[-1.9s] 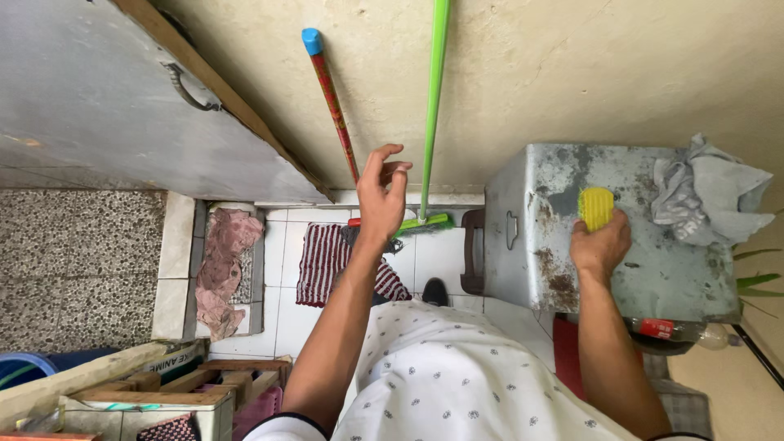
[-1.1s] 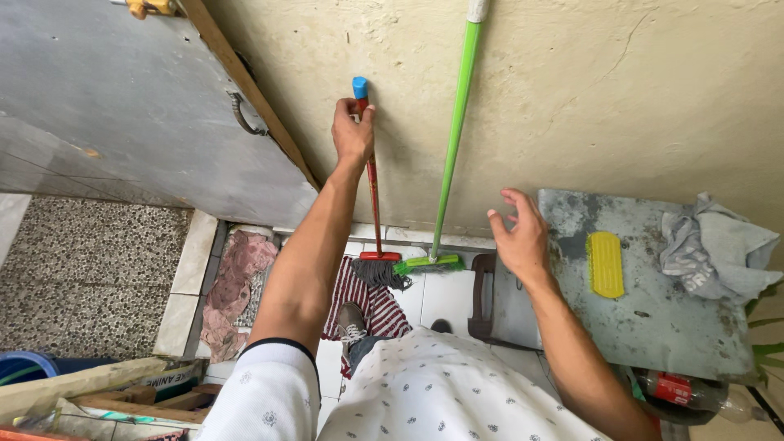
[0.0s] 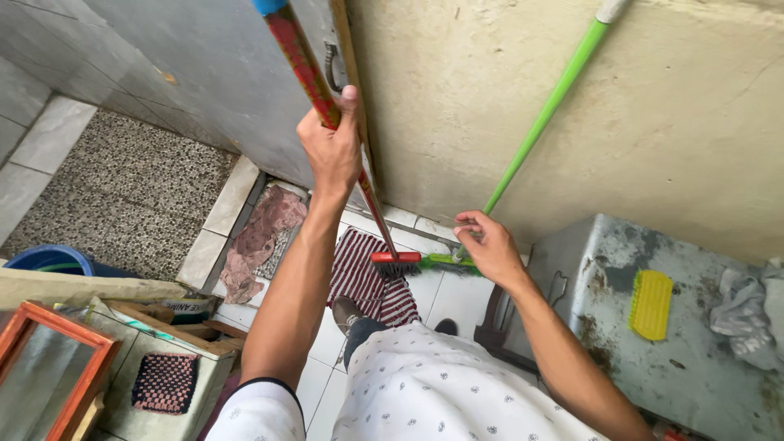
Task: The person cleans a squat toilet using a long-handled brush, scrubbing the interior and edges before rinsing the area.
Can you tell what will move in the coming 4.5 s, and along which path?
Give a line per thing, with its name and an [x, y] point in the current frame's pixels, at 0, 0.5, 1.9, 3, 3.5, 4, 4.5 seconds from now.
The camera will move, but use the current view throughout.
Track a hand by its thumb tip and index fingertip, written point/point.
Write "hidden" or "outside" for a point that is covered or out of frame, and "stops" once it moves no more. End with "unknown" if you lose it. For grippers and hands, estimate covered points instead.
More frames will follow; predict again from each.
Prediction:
red-handled mop with blue cap: [364, 184] [193, 162] outside outside outside outside outside
left hand: [348, 89]/[349, 121] [163, 6]/[191, 67] outside outside outside outside outside
right hand: [456, 230]/[458, 219] [308, 205]/[311, 184] outside outside outside outside outside

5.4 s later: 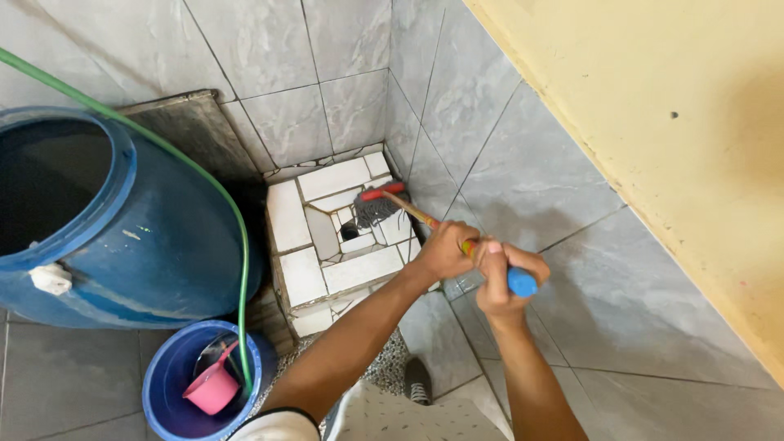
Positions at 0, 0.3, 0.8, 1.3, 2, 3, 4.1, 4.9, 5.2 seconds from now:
red-handled mop with blue cap: [429, 222] [442, 218] [451, 222] [455, 219] [465, 216] [475, 224] [443, 217] [417, 216] [407, 221]
left hand: [484, 252]/[470, 249] [483, 248]/[474, 247] [486, 257]/[475, 255] [488, 255]/[481, 248] [504, 236]/[490, 240] [524, 241]/[510, 246] [476, 244]/[467, 244] [450, 247]/[446, 240] [443, 253]/[435, 249]
right hand: [493, 244]/[500, 277] [496, 253]/[504, 275] [507, 261]/[506, 281] [511, 258]/[508, 275] [524, 238]/[525, 263] [564, 236]/[563, 265] [491, 257]/[489, 272] [457, 254]/[462, 268] [449, 267]/[457, 279]

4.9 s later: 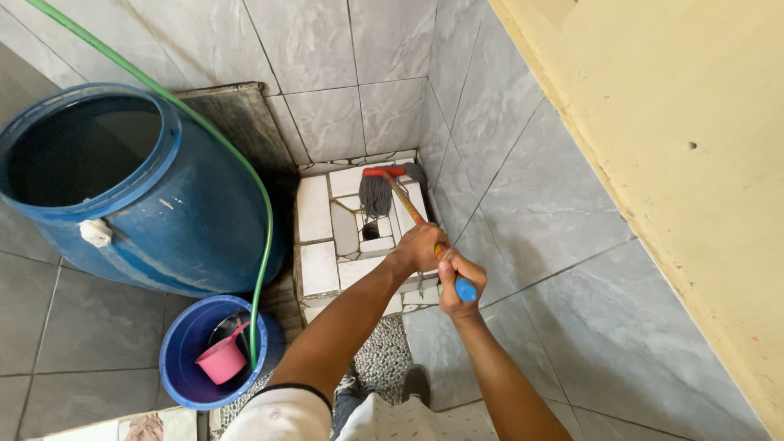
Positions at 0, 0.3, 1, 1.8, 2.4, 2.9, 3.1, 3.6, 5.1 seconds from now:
red-handled mop with blue cap: [416, 218] [405, 221] [368, 214] [338, 225] [344, 262] [344, 287] [335, 294] [305, 351] [309, 417]
left hand: [449, 255]/[448, 248] [441, 259]/[435, 254] [412, 243]/[403, 241] [394, 245]/[384, 246] [406, 260]/[395, 273] [406, 285]/[397, 295] [399, 289]/[388, 304] [379, 343]/[372, 352] [399, 426]/[380, 423]
right hand: [443, 259]/[448, 274] [430, 269]/[439, 284] [397, 251]/[409, 266] [377, 258]/[386, 271] [395, 281]/[408, 298] [401, 316]/[412, 332] [388, 330]/[400, 344] [349, 410]/[355, 418] outside

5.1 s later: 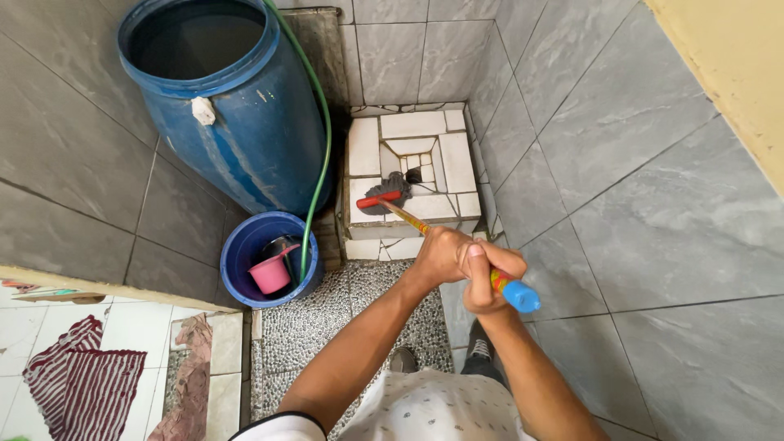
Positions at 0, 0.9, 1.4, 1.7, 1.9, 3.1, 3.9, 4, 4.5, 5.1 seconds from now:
red-handled mop with blue cap: [419, 225] [462, 224] [477, 227] [490, 232] [498, 238] [460, 235] [554, 230] [557, 231] [507, 210] [511, 211]
left hand: [484, 257]/[465, 257] [522, 266]/[501, 262] [537, 274]/[517, 267] [551, 277]/[532, 270] [565, 286]/[547, 279] [517, 277]/[501, 273] [736, 330]/[662, 326] [712, 317]/[652, 315] [542, 259]/[530, 257] [541, 262]/[529, 258]
right hand: [473, 246]/[473, 257] [524, 248]/[528, 279] [544, 255]/[547, 285] [565, 254]/[559, 288] [586, 267]/[581, 301] [516, 265]/[515, 276] outside outside/[774, 422] [539, 255]/[539, 270] [543, 249]/[541, 256]

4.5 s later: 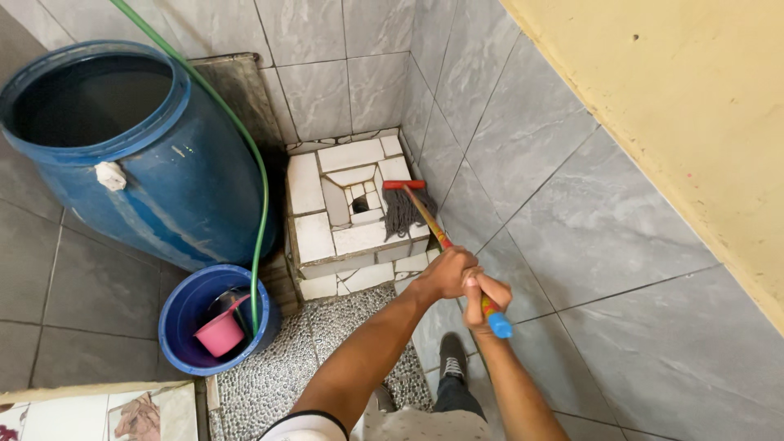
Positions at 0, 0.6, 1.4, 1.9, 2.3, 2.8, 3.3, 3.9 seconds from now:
red-handled mop with blue cap: [440, 235] [442, 237] [452, 254] [456, 265] [461, 268] [457, 270] [451, 278] [441, 268]
left hand: [481, 277]/[471, 276] [479, 281]/[468, 279] [512, 299]/[496, 294] [520, 301]/[502, 299] [522, 303]/[505, 305] [515, 301]/[498, 305] [511, 306]/[496, 312] [497, 291]/[480, 300]
right hand: [473, 277]/[476, 291] [473, 272]/[473, 280] [504, 280]/[515, 306] [521, 294]/[531, 320] [523, 302]/[535, 326] [517, 308]/[525, 328] [517, 318]/[522, 340] [499, 306]/[502, 326]

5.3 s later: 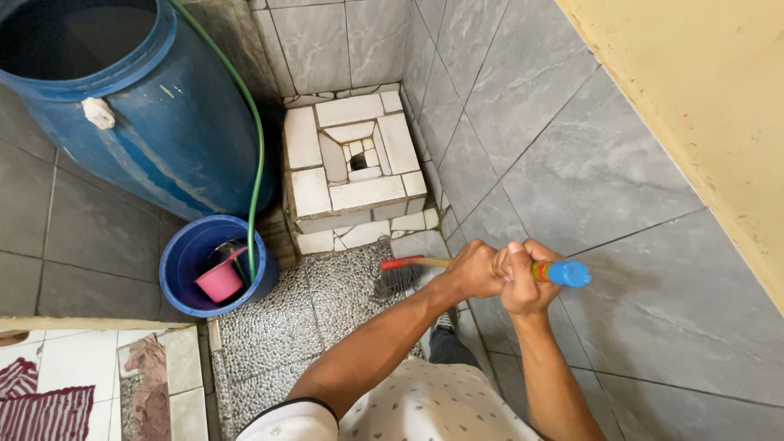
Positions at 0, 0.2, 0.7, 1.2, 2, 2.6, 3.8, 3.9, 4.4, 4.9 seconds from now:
red-handled mop with blue cap: [442, 262] [443, 249] [412, 246] [399, 244] [411, 245] [400, 263] [330, 301] [318, 307] [342, 305] [319, 296]
left hand: [511, 274]/[499, 270] [511, 272]/[497, 266] [435, 269]/[430, 249] [369, 228]/[388, 259] [463, 228]/[462, 245] [385, 249]/[398, 279] [352, 287]/[359, 306] [354, 288]/[359, 307] [295, 297]/[315, 325] [340, 298]/[344, 318]
right hand: [514, 242]/[521, 274] [514, 238]/[516, 268] [399, 250]/[401, 244] [390, 251]/[396, 253] [406, 264]/[401, 263] [384, 265]/[395, 273] [341, 299]/[330, 305] [337, 308]/[323, 309] [345, 301]/[350, 305] [317, 302]/[330, 303]

